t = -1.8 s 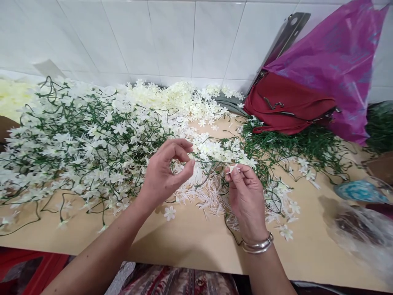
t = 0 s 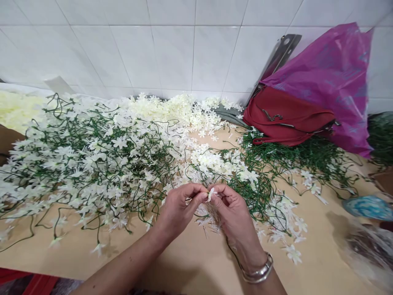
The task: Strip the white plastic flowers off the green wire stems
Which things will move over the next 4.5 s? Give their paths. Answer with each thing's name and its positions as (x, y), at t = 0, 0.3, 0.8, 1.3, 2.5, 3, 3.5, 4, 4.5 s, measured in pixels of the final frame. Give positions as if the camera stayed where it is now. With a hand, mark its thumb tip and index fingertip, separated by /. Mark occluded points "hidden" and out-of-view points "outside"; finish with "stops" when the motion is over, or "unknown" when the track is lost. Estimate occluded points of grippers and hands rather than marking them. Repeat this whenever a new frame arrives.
white plastic flower: hidden hidden hidden hidden hidden hidden (211, 169) (213, 181) (224, 184)
left hand: (205, 194)/(207, 199) (207, 194)/(208, 194) (205, 196)/(204, 200) (207, 198)/(206, 202) (203, 173)/(204, 177) (212, 170)/(213, 168) (211, 170)/(210, 172) (210, 176)/(212, 180) (220, 185)/(223, 188)
right hand: (209, 193)/(210, 195) (212, 192)/(212, 195) (209, 193)/(208, 195) (209, 196)/(210, 198) (213, 192)/(212, 194) (214, 190)/(219, 186) (219, 188)/(221, 183) (219, 188)/(223, 189) (220, 187)/(230, 181)

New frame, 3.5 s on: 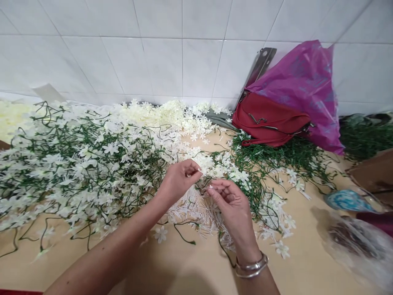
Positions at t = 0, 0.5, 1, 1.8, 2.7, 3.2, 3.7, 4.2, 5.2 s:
white plastic flower: (201, 170) (204, 182) (214, 185) (210, 188) (228, 180) (223, 184) (219, 187) (197, 187) (192, 192)
green wire stem: (181, 234) (181, 234) (181, 234) (181, 234) (181, 234) (181, 234) (189, 269) (174, 199) (174, 202)
left hand: (201, 172)/(201, 173) (200, 178)/(202, 181) (210, 186)/(213, 189) (200, 167)/(204, 163) (213, 185)/(216, 177) (193, 253)/(193, 247) (195, 245)/(194, 245) (185, 189)/(187, 183) (186, 193)/(188, 196)
right hand: (209, 188)/(211, 184) (209, 189)/(213, 190) (210, 188)/(219, 182) (211, 188)/(210, 190) (231, 179)/(236, 182) (224, 182)/(229, 183) (219, 185)/(225, 185) (196, 185)/(199, 183) (190, 192)/(192, 194)

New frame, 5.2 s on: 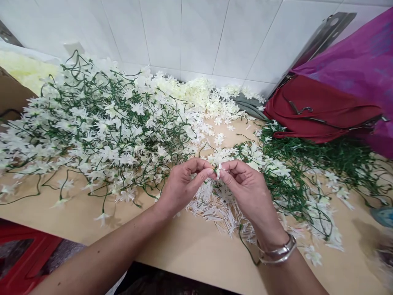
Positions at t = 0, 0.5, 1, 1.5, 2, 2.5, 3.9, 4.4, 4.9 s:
white plastic flower: (219, 170) (219, 169) (218, 170) (223, 153) hidden hidden hidden hidden hidden
green wire stem: (213, 168) (214, 168) (212, 168) (215, 155) hidden hidden hidden hidden hidden
green wire stem: (244, 244) (244, 244) (244, 244) (244, 244) (244, 244) (244, 244) (236, 193) (225, 190) (209, 223)
left hand: (213, 170)/(213, 175) (214, 169)/(216, 173) (214, 171)/(214, 175) (209, 152)/(212, 153) (187, 168)/(194, 152) (217, 274)/(224, 279) (226, 191)/(243, 181) (227, 191)/(235, 189) (228, 198)/(232, 198)
right hand: (217, 170)/(219, 172) (221, 167)/(219, 163) (216, 170)/(218, 171) (235, 164)/(236, 160) (242, 159)/(241, 161) (258, 210)/(255, 211) (230, 172)/(222, 176) (222, 193)/(222, 167) (227, 190)/(227, 195)

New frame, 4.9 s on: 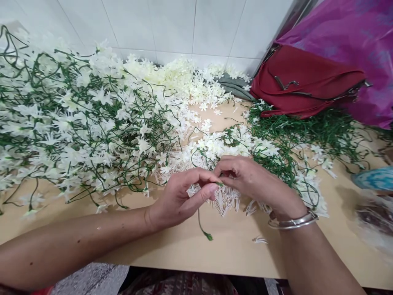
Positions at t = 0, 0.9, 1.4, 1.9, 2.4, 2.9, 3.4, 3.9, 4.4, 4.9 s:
green wire stem: (200, 215) (195, 172) (192, 167) (189, 166) (189, 166) (190, 167) (187, 166) (188, 167) (206, 164) (198, 155)
white plastic flower: hidden (211, 170) (207, 165) (205, 161) (204, 163) (206, 161) (204, 161) (206, 162) (214, 153) (216, 152)
left hand: (216, 187)/(220, 186) (209, 171)/(208, 169) (209, 167)/(203, 164) (204, 159)/(200, 162) (204, 161)/(202, 160) (205, 162)/(205, 163) (204, 161)/(205, 161) (203, 161)/(206, 161) (197, 164)/(207, 153) (191, 149)/(201, 153)
right hand: (216, 178)/(217, 182) (211, 167)/(216, 167) (219, 179)/(222, 183) (210, 163)/(212, 163) (207, 162)/(212, 166) (207, 159)/(210, 159) (206, 160)/(209, 164) (207, 160)/(208, 161) (217, 151)/(220, 151) (218, 148)/(218, 148)

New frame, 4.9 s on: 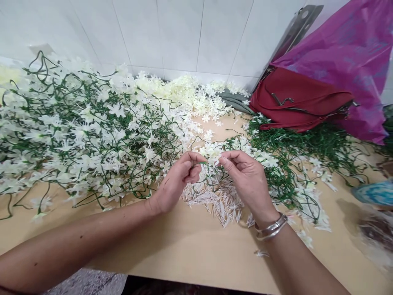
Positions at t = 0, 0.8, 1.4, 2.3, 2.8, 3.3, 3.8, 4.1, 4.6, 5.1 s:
green wire stem: (201, 164) (198, 184) (198, 191) (198, 195) (199, 193) (199, 198) (200, 195) stops
white plastic flower: (218, 161) (219, 165) (212, 170) (206, 173) (212, 170) (211, 171) (211, 170) (212, 169) (212, 171) (207, 171)
left hand: (196, 159)/(205, 162) (207, 163)/(206, 162) (209, 167)/(208, 167) (207, 170)/(206, 174) (208, 171)/(210, 169) (209, 174)/(210, 175) (210, 172)/(209, 171) (209, 170)/(206, 169) (209, 171)/(207, 172) (208, 171)/(206, 173)
right hand: (220, 158)/(220, 158) (219, 164)/(226, 164) (212, 167)/(222, 168) (208, 171)/(218, 175) (211, 168)/(224, 168) (210, 169)/(225, 169) (210, 167)/(224, 168) (212, 165)/(226, 167) (211, 167)/(224, 169) (207, 166)/(221, 172)

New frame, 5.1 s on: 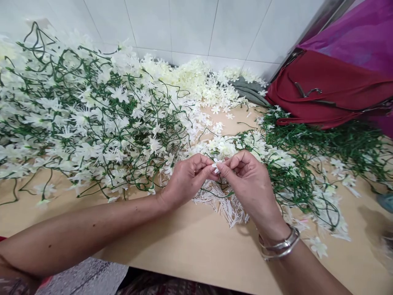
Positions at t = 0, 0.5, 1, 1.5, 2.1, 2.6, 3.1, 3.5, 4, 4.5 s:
green wire stem: (208, 193) (209, 193) (208, 194) (208, 196) (212, 176) (211, 179) (222, 181) stops
left hand: (217, 167)/(214, 169) (218, 167)/(215, 168) (216, 168)/(215, 169) (217, 170)/(215, 172) (218, 166)/(214, 164) (217, 169)/(216, 169) (207, 161)/(207, 153) (208, 159)/(210, 160) (212, 164)/(217, 157) (214, 171)/(220, 168)
right hand: (217, 162)/(232, 169) (218, 163)/(229, 163) (216, 166)/(219, 168) (216, 167)/(220, 172) (223, 160)/(222, 155) (217, 165)/(220, 168) (228, 172)/(234, 176) (229, 173)/(229, 178) (242, 153)/(240, 151) (240, 153)/(243, 154)

